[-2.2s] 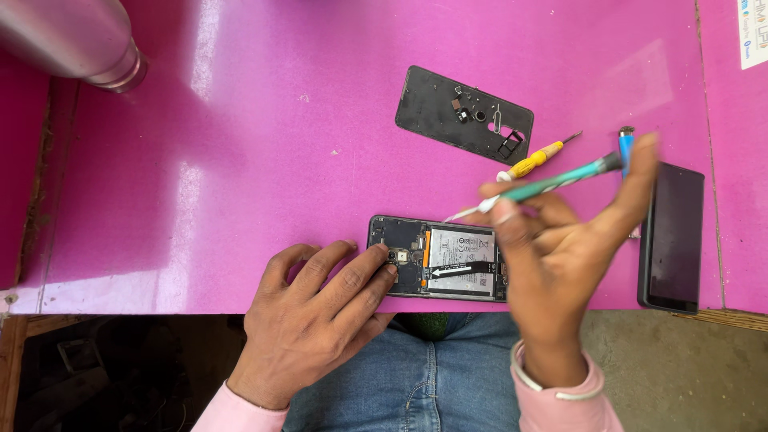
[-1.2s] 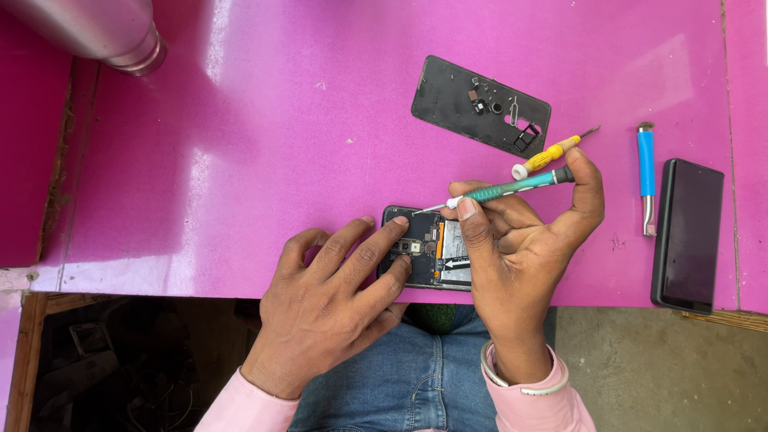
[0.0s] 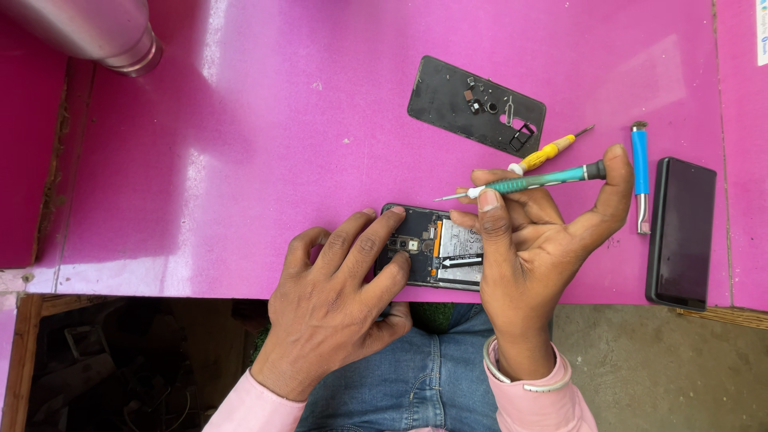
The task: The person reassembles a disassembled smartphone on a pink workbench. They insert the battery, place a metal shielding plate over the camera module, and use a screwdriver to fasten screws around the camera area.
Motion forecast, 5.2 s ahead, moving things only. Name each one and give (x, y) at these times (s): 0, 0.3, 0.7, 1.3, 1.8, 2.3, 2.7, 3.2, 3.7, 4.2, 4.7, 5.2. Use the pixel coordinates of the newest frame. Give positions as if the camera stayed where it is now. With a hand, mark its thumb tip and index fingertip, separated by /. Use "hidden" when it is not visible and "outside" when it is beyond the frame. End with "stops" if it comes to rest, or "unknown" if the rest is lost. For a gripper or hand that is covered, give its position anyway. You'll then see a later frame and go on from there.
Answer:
green precision screwdriver: (526, 184) (590, 120) (531, 67) (535, 61) (523, 246) (523, 255) (524, 255) (527, 244) (649, 154) (593, 80) (590, 78) (532, 170)
opened smartphone with exposed battery: (449, 247) (454, 250) (457, 250) (459, 250) (460, 248) (461, 249) (462, 249) (465, 248) (468, 247) stops
left hand: (391, 302)/(396, 264) (393, 304)/(396, 265) (396, 304)/(398, 267) (399, 306)/(400, 270) (401, 304)/(404, 264) (400, 305)/(407, 266) (417, 301)/(434, 278) (417, 307)/(438, 278) (411, 314)/(443, 276) (413, 312)/(443, 276) (413, 312)/(444, 275) (421, 300)/(447, 272)
right hand: (492, 189)/(613, 151) (550, 131)/(658, 106) (520, 78)/(577, 52) (519, 67)/(584, 30) (512, 249)/(597, 206) (507, 262)/(590, 233) (507, 262)/(591, 232) (508, 255)/(593, 217) (615, 160)/(743, 134) (571, 91)/(658, 49) (572, 85)/(662, 44) (527, 174)/(623, 116)

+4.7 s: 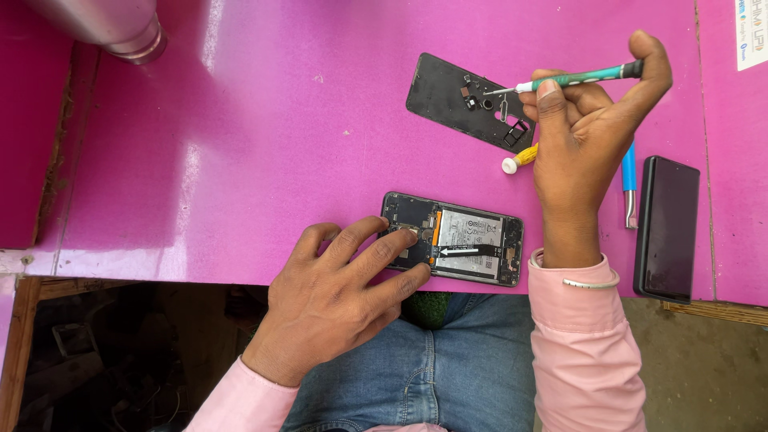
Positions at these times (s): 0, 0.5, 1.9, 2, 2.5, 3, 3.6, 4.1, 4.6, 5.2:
green precision screwdriver: (566, 80) (509, 166) (478, 174) (479, 175) (527, 156) (598, 68) (589, 73) (601, 74) (635, 89) (632, 89)
metal SIM ejector pin: (504, 108) (504, 108) (504, 108) (504, 108) (504, 108) (504, 108) (504, 108) (504, 108) (534, 106) (542, 112)
left hand: (396, 304)/(426, 267) (404, 292)/(428, 264) (394, 294)/(424, 255) (390, 291)/(418, 246) (388, 288)/(390, 244) stops
right hand: (550, 87)/(631, 49) (504, 168)/(594, 115) (465, 179)/(544, 143) (465, 179)/(544, 144) (518, 159)/(604, 124) (582, 86)/(676, 48) (574, 88)/(660, 48) (587, 88)/(685, 47) (628, 89)/(710, 73) (643, 81)/(646, 74)

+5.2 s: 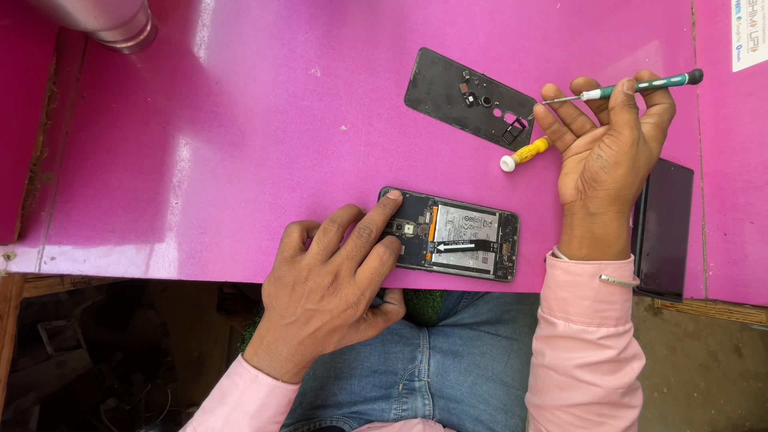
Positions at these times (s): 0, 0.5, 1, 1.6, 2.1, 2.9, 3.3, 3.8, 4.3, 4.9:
green precision screwdriver: (624, 89) (621, 84) (608, 77) (592, 74) (591, 75) (614, 73) (607, 103) (482, 231) (472, 235) (539, 215)
metal SIM ejector pin: (535, 110) (522, 109) (509, 108) (511, 108) (512, 107) (505, 96) stops
left hand: (378, 286)/(383, 249) (379, 285)/(384, 249) (381, 286)/(383, 249) (380, 286)/(383, 249) (381, 285)/(386, 247) (381, 283)/(386, 247) (383, 281)/(386, 244) (382, 280)/(383, 234) (382, 282)/(382, 237) (391, 270)/(382, 247)
right hand: (635, 80)/(638, 73) (634, 72)/(629, 67) (617, 70)/(618, 60) (583, 76)/(598, 68) (583, 76)/(599, 67) (605, 69)/(620, 66) (593, 108)/(614, 92) (460, 238)/(490, 206) (446, 242)/(474, 214) (518, 217)/(547, 199)

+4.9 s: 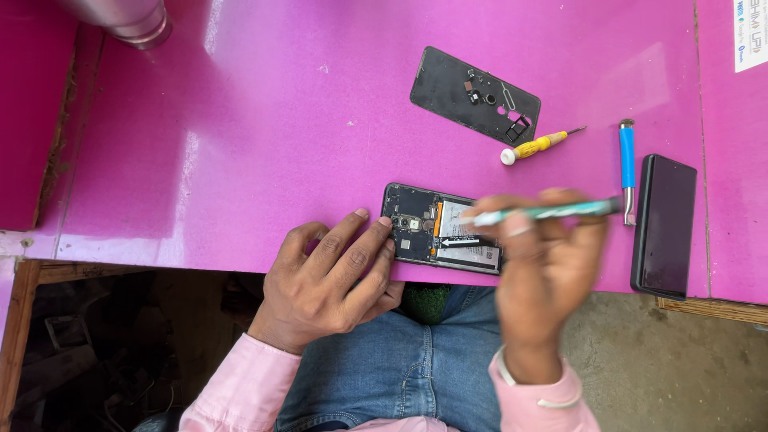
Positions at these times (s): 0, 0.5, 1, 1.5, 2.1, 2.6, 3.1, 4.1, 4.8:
green precision screwdriver: (540, 212) (591, 87) (589, 84) (547, 155) (521, 175) stops
left hand: (393, 266)/(386, 243) (393, 264)/(385, 243) (392, 263)/(386, 244) (393, 263)/(388, 241) (392, 260)/(389, 241) (393, 259)/(390, 242) (394, 261)/(391, 242) (394, 261)/(393, 241) (405, 294)/(439, 198)
right hand: (519, 214)/(548, 196) (573, 81)/(604, 76) (569, 80)/(601, 74) (526, 159)/(630, 119) (501, 170)/(595, 130) (503, 172)/(591, 137) (504, 170)/(590, 138) (505, 170)/(585, 146) (499, 174)/(579, 148)

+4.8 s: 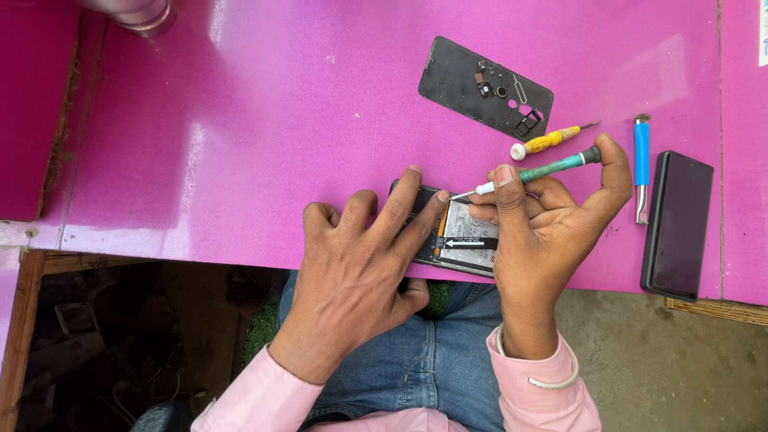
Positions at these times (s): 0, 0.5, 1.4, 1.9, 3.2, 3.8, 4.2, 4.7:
green precision screwdriver: (530, 175) (559, 168) (629, 95) (630, 97) (504, 212) (533, 218) stops
left hand: (404, 291)/(441, 193) (410, 293)/(442, 199) (408, 291)/(439, 194) (408, 289)/(440, 196) (416, 281)/(378, 192) (409, 293)/(408, 199) (421, 290)/(403, 195) (423, 290)/(418, 208)
right hand: (504, 168)/(590, 143) (553, 156)/(638, 137) (609, 91)/(712, 58) (608, 95)/(710, 64) (492, 212)/(576, 172) (513, 216)/(604, 179) (507, 214)/(593, 183) (509, 211)/(598, 181)

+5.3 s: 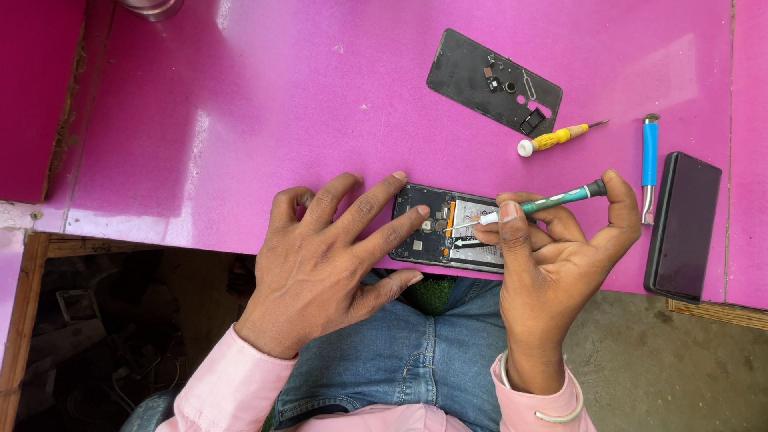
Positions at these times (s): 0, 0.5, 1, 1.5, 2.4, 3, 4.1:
green precision screwdriver: (530, 209) (532, 209) (556, 202) (636, 201) (641, 198) (608, 225) (546, 234)
opened smartphone with exposed battery: (460, 228) (461, 230) (461, 232) (464, 232) (469, 229) (471, 236) (477, 242)
left hand: (420, 282)/(422, 207) (432, 284)/(443, 224) (432, 283)/(442, 217) (433, 282)/(410, 163) (419, 278)/(400, 160) (427, 276)/(412, 169) (438, 284)/(430, 177)
right hand: (509, 208)/(602, 181) (509, 210)/(606, 182) (536, 197)/(632, 174) (624, 196)/(720, 193) (634, 201)/(724, 201) (576, 236)/(701, 233) (512, 238)/(613, 225)

